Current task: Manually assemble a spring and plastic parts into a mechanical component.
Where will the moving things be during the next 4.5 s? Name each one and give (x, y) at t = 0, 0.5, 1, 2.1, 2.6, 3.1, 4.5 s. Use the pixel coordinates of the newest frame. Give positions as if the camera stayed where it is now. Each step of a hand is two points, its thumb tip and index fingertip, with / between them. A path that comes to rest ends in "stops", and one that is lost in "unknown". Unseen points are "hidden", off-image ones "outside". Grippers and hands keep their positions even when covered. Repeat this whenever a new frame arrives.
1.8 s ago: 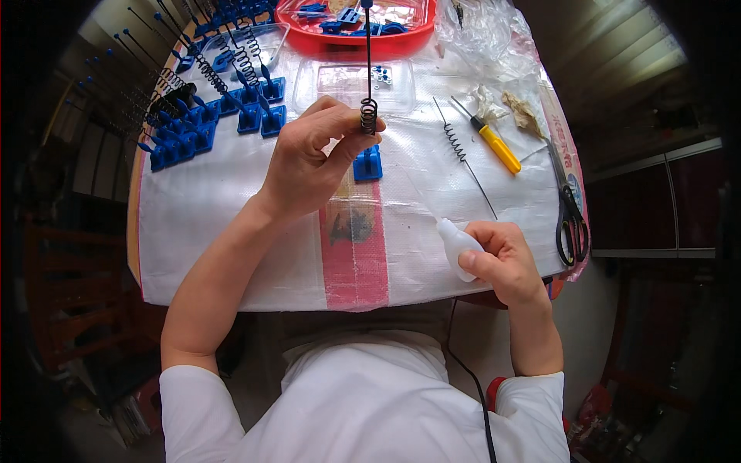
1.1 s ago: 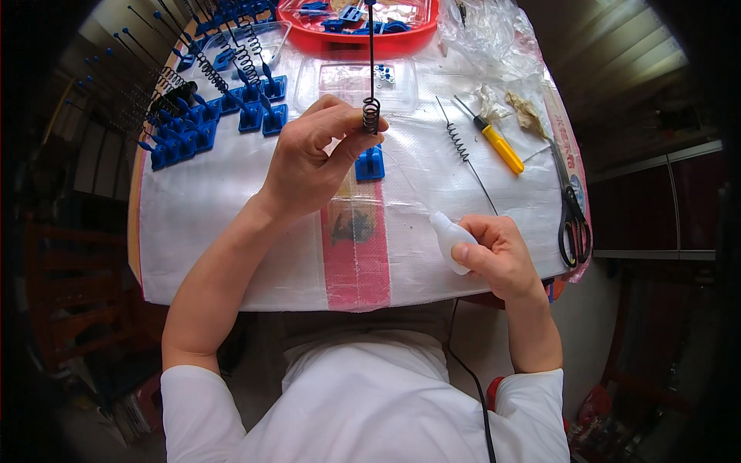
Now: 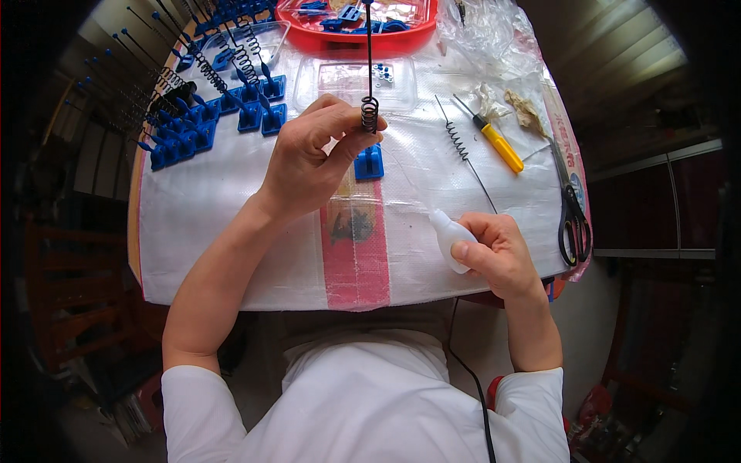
small white glue bottle: (453, 240) (450, 238) (458, 244) (466, 67) (453, 71) stops
bare black coiled spring wire: (459, 142) (459, 142) (459, 142) (459, 142) (459, 142) (459, 142) (446, 172)
right hand: (453, 247)/(447, 249) (450, 245)/(446, 250) (459, 252)/(452, 254) (459, 74)/(472, 71) (450, 77)/(463, 67) (464, 128)/(473, 122) (420, 172)/(429, 152)

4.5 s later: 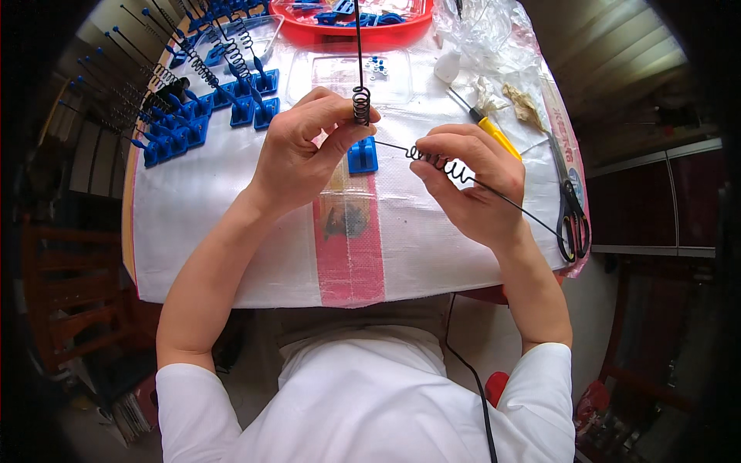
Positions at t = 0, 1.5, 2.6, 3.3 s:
bare black coiled spring wire: (442, 166) (428, 170) stops
right hand: (415, 165)/(425, 145) (404, 170)/(407, 149) stops

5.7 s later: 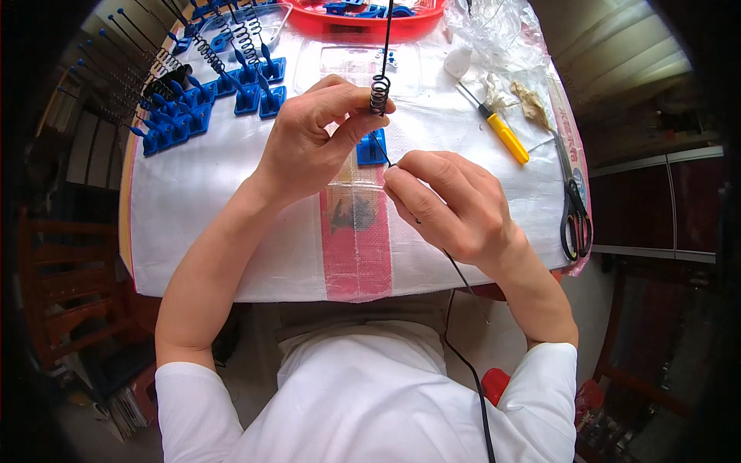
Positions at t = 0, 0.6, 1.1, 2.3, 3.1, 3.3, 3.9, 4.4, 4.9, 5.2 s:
bare black coiled spring wire: (417, 212) (420, 217) (484, 250) hidden (457, 110) hidden hidden hidden hidden hidden
right hand: (407, 192)/(400, 171) (408, 195)/(403, 175) (462, 220)/(478, 217) (437, 109)/(440, 89) (414, 101)/(405, 77) (401, 116)/(395, 97) (399, 132)/(407, 104) (395, 135)/(400, 90) (386, 134)/(385, 64) (381, 131)/(384, 66)

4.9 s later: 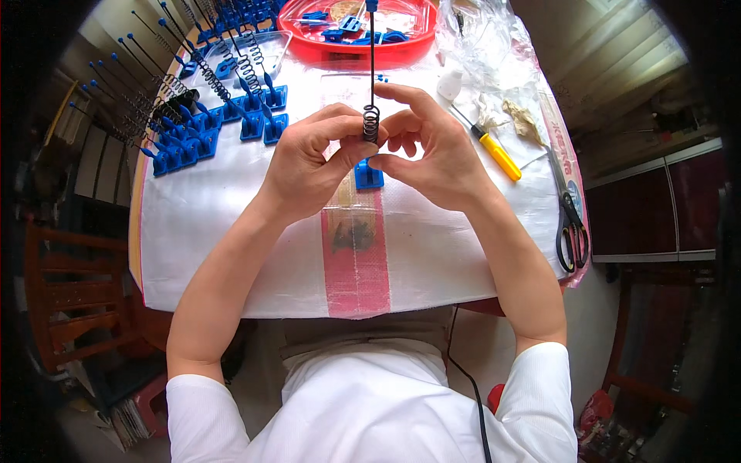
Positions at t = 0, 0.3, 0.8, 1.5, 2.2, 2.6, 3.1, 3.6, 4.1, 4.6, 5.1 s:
black spring antenna with blue base and tip: (372, 123) (370, 122) (372, 120) (370, 119) (370, 118) (372, 118) (380, 115) (415, 88) (412, 92) (430, 110) (434, 102)
left hand: (373, 148)/(384, 136) (372, 150)/(384, 134) (373, 149)/(384, 130) (369, 150)/(381, 131) (372, 147)/(377, 126) (372, 146)/(371, 124) (366, 138)/(366, 108) (373, 145)/(374, 116) (382, 150)/(391, 135) (380, 151)/(389, 139) (377, 153)/(383, 142)
right hand: (381, 160)/(377, 93) (376, 156)/(377, 95) (374, 150)/(377, 123) (375, 150)/(373, 118) (373, 149)/(372, 114) (372, 149)/(380, 133) (378, 146)/(381, 134) (396, 124)/(403, 111) (395, 131)/(400, 115) (395, 142)/(402, 122) (399, 135)/(401, 117)

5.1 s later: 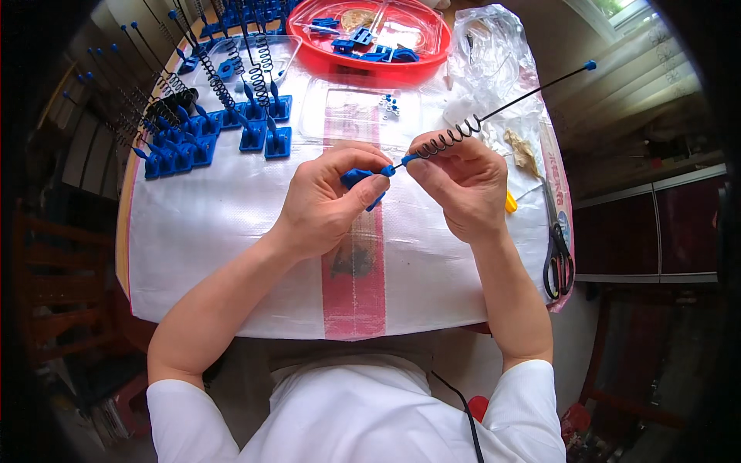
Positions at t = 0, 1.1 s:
right hand: (411, 168)/(414, 149) (402, 175)/(401, 157)

